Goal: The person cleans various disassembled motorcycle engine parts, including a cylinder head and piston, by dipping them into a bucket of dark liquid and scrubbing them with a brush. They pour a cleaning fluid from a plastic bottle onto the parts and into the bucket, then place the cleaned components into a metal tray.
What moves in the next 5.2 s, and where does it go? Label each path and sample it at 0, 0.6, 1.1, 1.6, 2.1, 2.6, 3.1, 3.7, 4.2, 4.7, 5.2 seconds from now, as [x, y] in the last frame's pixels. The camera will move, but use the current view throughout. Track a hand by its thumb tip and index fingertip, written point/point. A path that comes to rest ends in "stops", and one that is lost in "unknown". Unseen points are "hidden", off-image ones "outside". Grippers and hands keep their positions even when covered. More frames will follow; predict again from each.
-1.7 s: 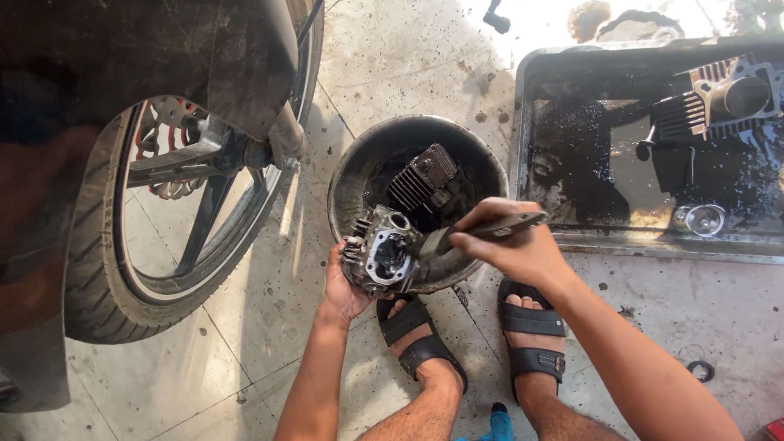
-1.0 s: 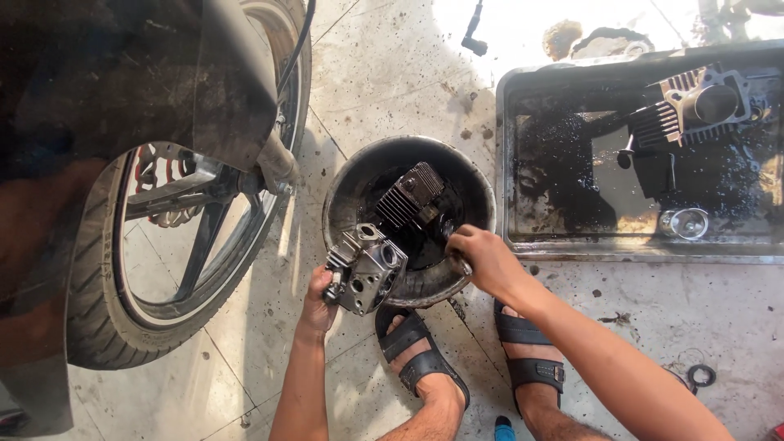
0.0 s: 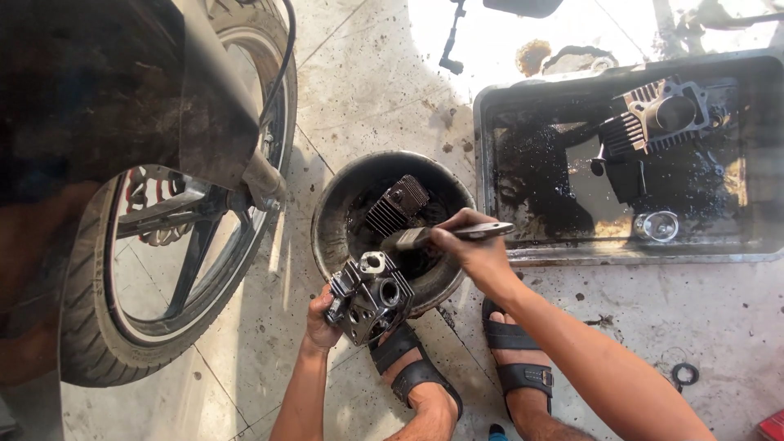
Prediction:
silver cylinder head: [369, 295] [357, 294] [374, 271] [383, 275] [387, 271] [394, 277] [367, 275] [387, 265] [386, 260] [389, 258] [372, 266]
dark-handled paintbrush: [447, 235] [439, 248] [438, 257] [435, 246] [426, 289] [445, 273] [449, 257] [437, 269] stops
left hand: [329, 295]/[339, 298] [321, 298]/[339, 289] [383, 306]/[346, 240] [393, 304]/[362, 245] [391, 300]/[367, 241] [391, 302]/[374, 249] [370, 305]/[354, 253] [380, 288]/[393, 278] [408, 281]/[358, 240] [410, 273]/[362, 241] [367, 302]/[349, 244]
right hand: [426, 240]/[434, 234] [425, 251]/[430, 244] [439, 271]/[435, 261] [414, 260]/[413, 256] [411, 286]/[411, 282] [434, 285]/[432, 279] [443, 264]/[439, 252] [449, 279]/[435, 272] [442, 278]/[433, 272] [448, 268]/[445, 274] [449, 273]/[432, 267]

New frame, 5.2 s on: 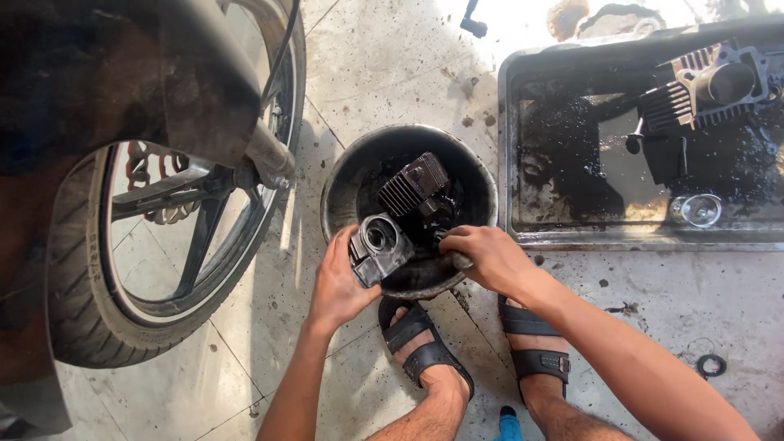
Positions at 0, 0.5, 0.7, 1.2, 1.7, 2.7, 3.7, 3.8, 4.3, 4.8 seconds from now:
silver cylinder head: [380, 249] [409, 255] [415, 249] [415, 249] [409, 252] [390, 256] [390, 262] [407, 258] [561, 209] [551, 184]
dark-handled paintbrush: [451, 249] [485, 236] [464, 281] [475, 227] [475, 256] [470, 255] [475, 227] [464, 197] stops
engine valve: [635, 140] [635, 140] [635, 140] [635, 140] [635, 140] [635, 140] [635, 140] [635, 140] [635, 140] [622, 124]
engine valve: [684, 158] [684, 158] [684, 158] [684, 158] [684, 158] [684, 158] [684, 158] [684, 158] [672, 141] hidden
left hand: [374, 286]/[356, 226] [392, 292]/[406, 216] [394, 286]/[412, 213] [392, 286]/[405, 215] [390, 294]/[396, 223] [373, 298]/[375, 228] [383, 301]/[367, 236] [397, 302]/[386, 232] [530, 257]/[557, 181] [524, 221]/[578, 175]
right hand: [460, 257]/[443, 251] [442, 256]/[445, 248] [432, 273]/[433, 268] [443, 236]/[443, 231] [448, 264]/[447, 257] [465, 262]/[463, 258] [513, 248]/[519, 219] [524, 247]/[528, 221] [651, 164]/[657, 153] [606, 153]/[602, 131]

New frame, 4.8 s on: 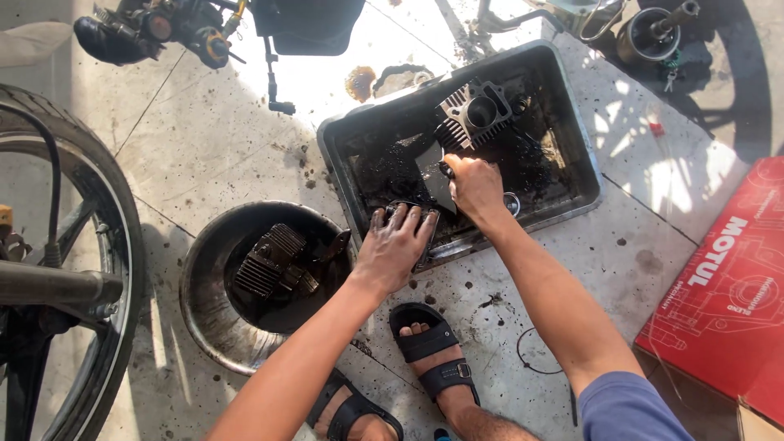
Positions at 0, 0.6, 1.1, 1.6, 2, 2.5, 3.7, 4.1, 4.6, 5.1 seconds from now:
silver cylinder head: [408, 230] [421, 223] [426, 217] [356, 297] stops
dark-handled paintbrush: [328, 254] [328, 254] [328, 254] [328, 254] [360, 257] [361, 283] [284, 360] [287, 355] [342, 325] [337, 328]
engine valve: [446, 167] [431, 164] [418, 210] [217, 405] [214, 372] [243, 367] [263, 347] [240, 364] [244, 361] [247, 366]
left hand: [397, 268]/[429, 216] [413, 240]/[433, 199] [417, 242]/[427, 195] [312, 333]/[303, 313] [260, 320]/[278, 325] [296, 329]/[286, 309] [313, 322]/[298, 302] [296, 333]/[282, 310] [289, 326]/[283, 309] [296, 333]/[278, 312]
right hand: [455, 182]/[446, 163] [450, 173]/[449, 170] [458, 207]/[457, 187] [266, 363]/[264, 345] [390, 255]/[364, 236] [373, 289]/[363, 275] [273, 386]/[258, 387] [270, 373]/[259, 377] [339, 341]/[324, 334] [332, 345]/[318, 339]

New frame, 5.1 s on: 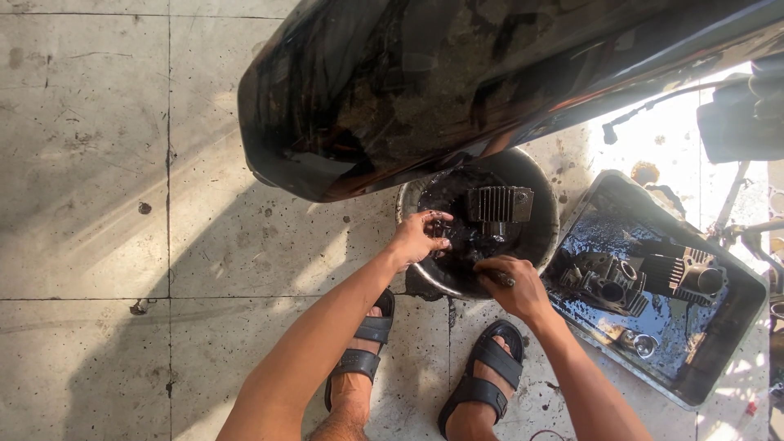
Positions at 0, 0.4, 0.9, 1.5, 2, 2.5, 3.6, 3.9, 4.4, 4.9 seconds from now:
dark-handled paintbrush: [490, 271] [495, 250] [497, 249] [497, 256] [495, 246] [508, 240] [503, 252] [515, 238] [507, 244] [509, 253]
left hand: [443, 243]/[446, 216] [446, 253]/[456, 235] [453, 252]/[459, 234] [447, 244]/[458, 231] [445, 229]/[456, 215] [437, 232]/[454, 211] [449, 254]/[455, 230] [450, 251]/[447, 234] [441, 243]/[455, 231] [439, 243]/[456, 230]
right hand: [486, 278]/[477, 264] [484, 259]/[474, 246] [486, 261]/[476, 248] [490, 269]/[483, 253] [482, 258]/[475, 239] [485, 252]/[480, 239] [489, 252]/[476, 246] [496, 253]/[488, 239] [480, 258]/[474, 242] [487, 263]/[478, 248]

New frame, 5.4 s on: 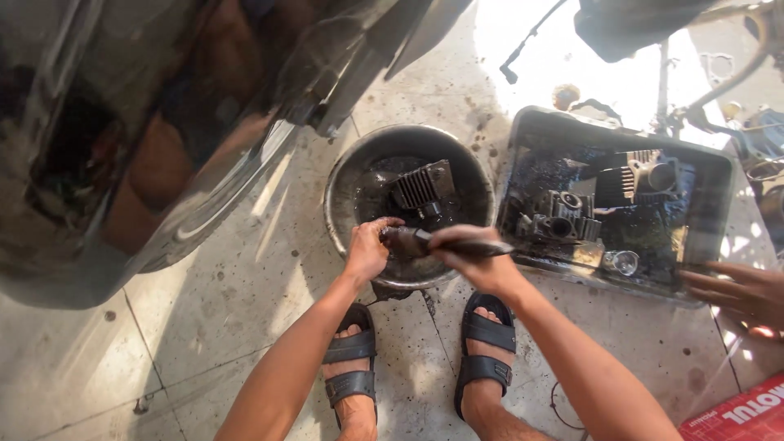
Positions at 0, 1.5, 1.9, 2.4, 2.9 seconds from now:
dark-handled paintbrush: [451, 245] [513, 207] stops
engine valve: [391, 235] [539, 267] [581, 269] [630, 229] hidden
left hand: [400, 243]/[404, 226] [564, 269]/[528, 244] [582, 285]/[553, 256] [471, 263]/[465, 258] [446, 253]/[443, 250]
right hand: [441, 249]/[433, 237] [527, 271]/[533, 249] [569, 269]/[573, 258] [627, 223]/[628, 222] [629, 215]/[658, 208]

